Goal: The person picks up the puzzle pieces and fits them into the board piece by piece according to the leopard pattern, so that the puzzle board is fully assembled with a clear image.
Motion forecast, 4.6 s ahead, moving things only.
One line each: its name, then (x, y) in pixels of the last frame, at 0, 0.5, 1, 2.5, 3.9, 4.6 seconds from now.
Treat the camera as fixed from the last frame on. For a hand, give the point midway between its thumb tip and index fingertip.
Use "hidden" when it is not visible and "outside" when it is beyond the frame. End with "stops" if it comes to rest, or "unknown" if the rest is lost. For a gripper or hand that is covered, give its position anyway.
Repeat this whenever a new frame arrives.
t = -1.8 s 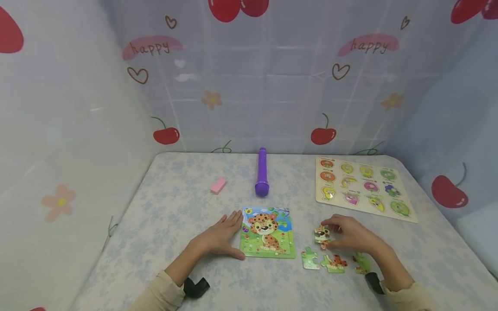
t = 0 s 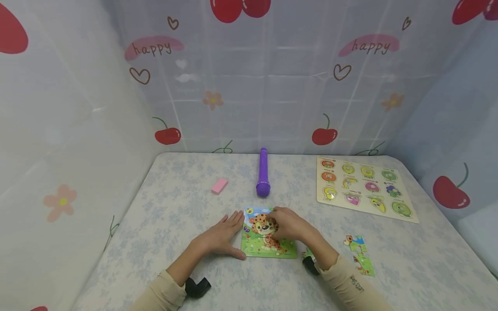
right hand: (270, 230) (271, 230) (271, 229) (277, 231) (361, 244) (363, 245)

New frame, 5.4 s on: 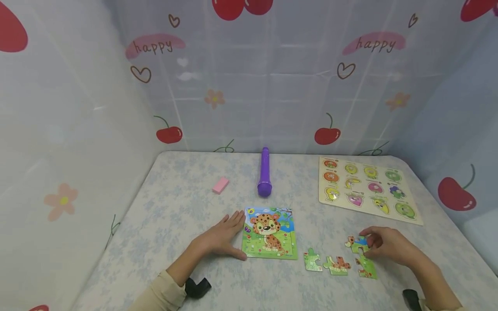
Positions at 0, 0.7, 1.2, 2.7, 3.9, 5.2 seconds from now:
blue and green puzzle piece: (358, 244) (356, 237) (343, 234) (284, 228) stops
right hand: (363, 246) (361, 239) (348, 237) (288, 231) stops

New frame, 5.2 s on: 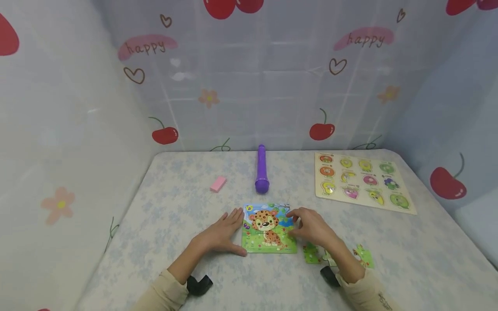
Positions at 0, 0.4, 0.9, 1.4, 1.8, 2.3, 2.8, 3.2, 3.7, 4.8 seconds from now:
green grass corner puzzle piece: (311, 254) (311, 254) (311, 254) (311, 254) (311, 253) (308, 245) (305, 242) (290, 237) (261, 239) (254, 238)
right hand: (289, 226) (299, 237) (307, 253) (312, 254) (313, 254) (309, 247) (306, 242) (291, 238) (264, 239) (255, 240)

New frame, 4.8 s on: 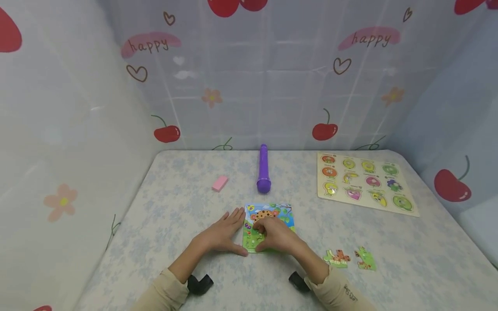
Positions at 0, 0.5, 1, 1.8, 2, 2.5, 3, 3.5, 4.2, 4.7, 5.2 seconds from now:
leopard body puzzle piece: (338, 258) (338, 258) (338, 258) (338, 258) (338, 258) (338, 258) (338, 258) (338, 258) (338, 259) (334, 253) (332, 249)
right hand: (256, 240) (255, 239) (255, 238) (255, 240) (254, 240) (278, 234) (325, 246) (341, 259) (343, 262) (339, 257) (337, 253)

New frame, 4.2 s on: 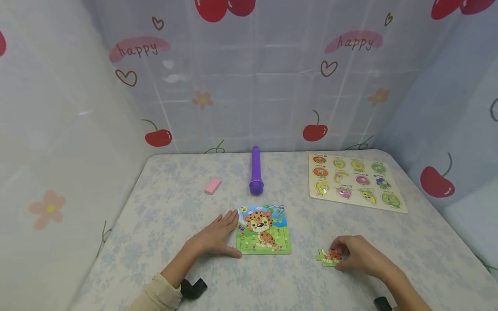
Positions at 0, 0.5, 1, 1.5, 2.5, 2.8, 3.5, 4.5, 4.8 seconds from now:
leopard body puzzle piece: (329, 257) (325, 251) (324, 247) (305, 243) (266, 240) stops
right hand: (335, 260) (331, 255) (329, 251) (311, 247) (269, 243) (268, 243) (268, 243) (272, 241) (286, 243)

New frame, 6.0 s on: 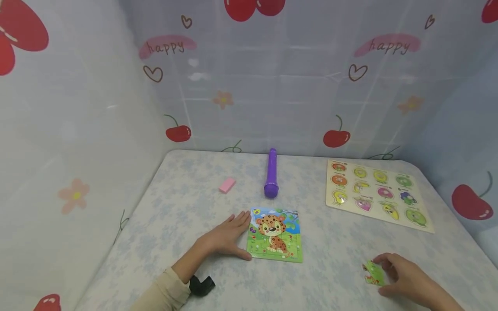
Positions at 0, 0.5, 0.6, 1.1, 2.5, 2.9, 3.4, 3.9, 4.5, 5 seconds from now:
green leopard tail puzzle piece: (373, 274) (373, 275) (374, 275) (371, 272) (339, 260) (306, 251) (293, 247) stops
right hand: (377, 278) (379, 281) (379, 280) (377, 278) (346, 265) (314, 255) (301, 250) (298, 250) (298, 250) (296, 246)

